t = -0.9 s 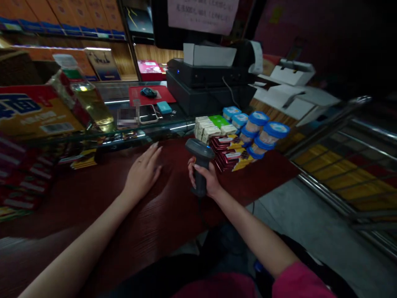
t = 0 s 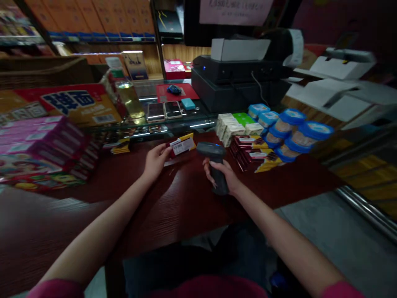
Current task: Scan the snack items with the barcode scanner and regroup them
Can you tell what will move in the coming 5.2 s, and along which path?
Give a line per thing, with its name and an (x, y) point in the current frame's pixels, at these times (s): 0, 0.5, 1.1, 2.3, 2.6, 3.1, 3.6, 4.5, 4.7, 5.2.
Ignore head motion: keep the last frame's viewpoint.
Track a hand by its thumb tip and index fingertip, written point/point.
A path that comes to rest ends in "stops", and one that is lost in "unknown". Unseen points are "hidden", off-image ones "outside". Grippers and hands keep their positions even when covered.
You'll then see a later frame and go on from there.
black handheld barcode scanner: (215, 165) (174, 159) (178, 159) (176, 159) (177, 159) (198, 154) (291, 182) (173, 162) (173, 161) (178, 158)
brown and yellow chocolate bar: (182, 146) (155, 150) (151, 149) (116, 147) (115, 147) (115, 143) stops
brown and yellow chocolate bar: hidden hidden hidden hidden hidden hidden (253, 143) (157, 150) (158, 151) (158, 157)
left hand: (172, 148)/(173, 146) (145, 150)/(148, 148) (139, 156)/(142, 149) (128, 156)/(121, 147) (126, 156)/(120, 145) (150, 156)/(149, 141) (236, 150)/(249, 139) (149, 148)/(150, 150) (148, 148)/(150, 148) (147, 158)/(150, 150)
right hand: (210, 163)/(206, 164) (168, 157)/(169, 161) (172, 156)/(171, 159) (171, 155)/(169, 160) (171, 156)/(169, 160) (195, 152)/(190, 153) (287, 180)/(275, 176) (167, 159)/(167, 165) (166, 156)/(167, 163) (173, 155)/(172, 158)

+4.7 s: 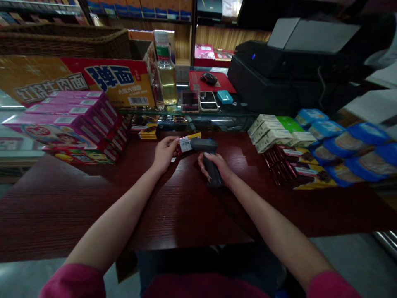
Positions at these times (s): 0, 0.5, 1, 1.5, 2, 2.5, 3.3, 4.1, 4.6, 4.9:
black handheld barcode scanner: (208, 159) (215, 157) (220, 155) (220, 154) (220, 154) (232, 156) (381, 233) (196, 151) (199, 154) (206, 148)
brown and yellow chocolate bar: (188, 143) (188, 150) (151, 128) (145, 126) stops
brown and yellow chocolate bar: hidden hidden hidden hidden hidden hidden (305, 179) (177, 137) (177, 137) (176, 141)
left hand: (179, 139)/(180, 139) (177, 149)/(180, 141) (140, 135)/(146, 130) (148, 140)/(150, 127) (153, 143)/(151, 128) (164, 144)/(161, 126) (281, 180)/(293, 177) (170, 136)/(172, 135) (169, 138)/(169, 134) (167, 147)/(170, 135)
right hand: (203, 153)/(200, 160) (211, 152)/(207, 155) (216, 149)/(211, 152) (216, 149)/(211, 151) (216, 149)/(211, 152) (229, 153)/(223, 154) (384, 226)/(351, 214) (191, 147)/(191, 154) (194, 148)/(191, 155) (203, 143)/(198, 149)

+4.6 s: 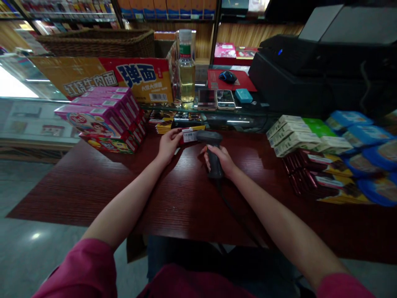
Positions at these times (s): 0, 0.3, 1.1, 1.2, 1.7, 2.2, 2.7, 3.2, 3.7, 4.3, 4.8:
black handheld barcode scanner: (212, 151) (220, 146) (219, 148) (219, 146) (218, 147) (231, 150) (376, 213) (365, 212) (219, 157) (220, 156) (225, 156)
brown and yellow chocolate bar: (192, 134) (190, 137) (163, 121) (163, 119) (160, 120) (161, 119) (161, 119) (161, 119) (161, 119) (161, 119) hidden
brown and yellow chocolate bar: hidden hidden hidden hidden hidden hidden (326, 162) (275, 155) (194, 138) (198, 139) (170, 122)
left hand: (183, 134)/(184, 130) (181, 143)/(185, 130) (156, 131)/(160, 122) (161, 133)/(165, 120) (170, 136)/(166, 122) (183, 140)/(183, 122) (302, 172)/(331, 159) (270, 158)/(273, 151) (189, 133)/(189, 132) (190, 138)/(192, 134) (157, 128)/(162, 124)
right hand: (208, 145)/(204, 152) (218, 141)/(212, 146) (215, 140)/(211, 145) (215, 141)/(210, 146) (215, 141)/(210, 146) (229, 145)/(223, 148) (378, 207)/(347, 200) (368, 206)/(338, 199) (215, 149)/(211, 158) (217, 149)/(211, 156) (223, 148)/(216, 153)

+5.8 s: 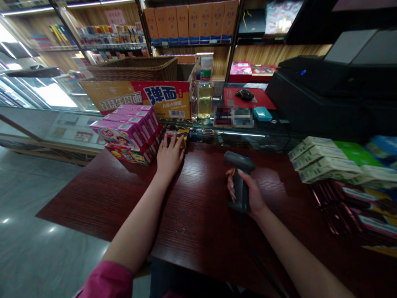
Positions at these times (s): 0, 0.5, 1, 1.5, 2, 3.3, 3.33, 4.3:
black handheld barcode scanner: (239, 178) (247, 178) outside outside (237, 181) (238, 170) stops
brown and yellow chocolate bar: hidden hidden hidden (324, 185) (206, 153) (178, 134) (178, 135) (175, 130)
left hand: (183, 150)/(183, 136) (186, 151)/(184, 134) (308, 197)/(341, 190) (303, 189)/(314, 186) (201, 150)/(199, 150) (166, 142)/(170, 136) (166, 142)/(169, 136) (181, 149)/(178, 133)
right hand: (237, 170)/(230, 174) (245, 171)/(236, 173) outside/(367, 235) outside/(393, 261) (234, 172)/(228, 177) (237, 163)/(230, 166) stops

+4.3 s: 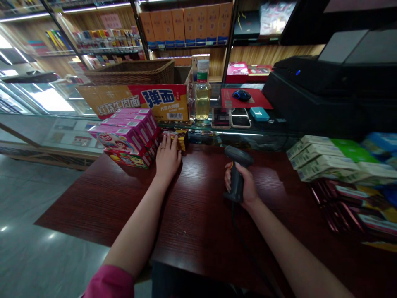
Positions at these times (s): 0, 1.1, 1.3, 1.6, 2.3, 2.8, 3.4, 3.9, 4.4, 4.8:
black handheld barcode scanner: (237, 170) outside (319, 228) (236, 182) (226, 173) (237, 169) (237, 169) (236, 169) (245, 172) (370, 237)
brown and yellow chocolate bar: hidden (329, 185) (248, 167) (208, 155) (205, 152) (205, 152) (177, 135) (175, 132) stops
left hand: (180, 151)/(177, 136) (304, 188)/(315, 184) (241, 166)/(239, 161) (204, 155)/(202, 154) (198, 152)/(198, 149) (194, 159)/(199, 153) (168, 147)/(169, 134) (181, 150)/(179, 135) (183, 152)/(178, 134) (267, 194)/(291, 180)
right hand: (236, 163)/(229, 167) outside/(395, 259) (315, 222)/(295, 218) (234, 175)/(228, 181) (221, 166)/(218, 172) (235, 163)/(229, 166) (236, 161)/(228, 165) (235, 161)/(228, 165) (242, 166)/(234, 168) (369, 233)/(338, 219)

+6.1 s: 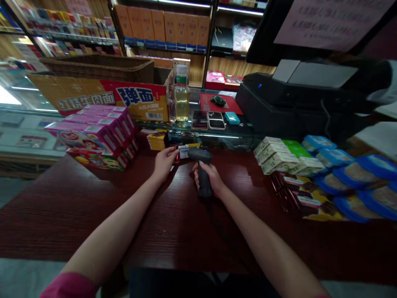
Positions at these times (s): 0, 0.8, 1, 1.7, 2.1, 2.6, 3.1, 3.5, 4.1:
black handheld barcode scanner: (202, 169) (212, 166) (211, 165) (209, 167) (209, 166) (241, 172) (349, 247) (319, 233) (194, 169)
brown and yellow chocolate bar: (187, 151) (178, 142) (160, 138) (155, 133) stops
brown and yellow chocolate bar: hidden hidden hidden hidden hidden hidden (312, 200) (258, 181) (172, 153)
left hand: (181, 150)/(181, 149) (163, 149)/(168, 143) (148, 143)/(152, 139) (152, 146)/(151, 132) (157, 149)/(159, 133) (185, 161)/(191, 143) (287, 206)/(314, 203) (240, 181)/(244, 175) (167, 153)/(168, 151)
right hand: (199, 161)/(195, 169) (213, 157)/(205, 163) (211, 157)/(204, 164) (208, 159)/(202, 165) (208, 159)/(202, 165) (243, 168)/(232, 170) (362, 244)/(327, 232) (327, 227)/(299, 219) (192, 162)/(189, 169)

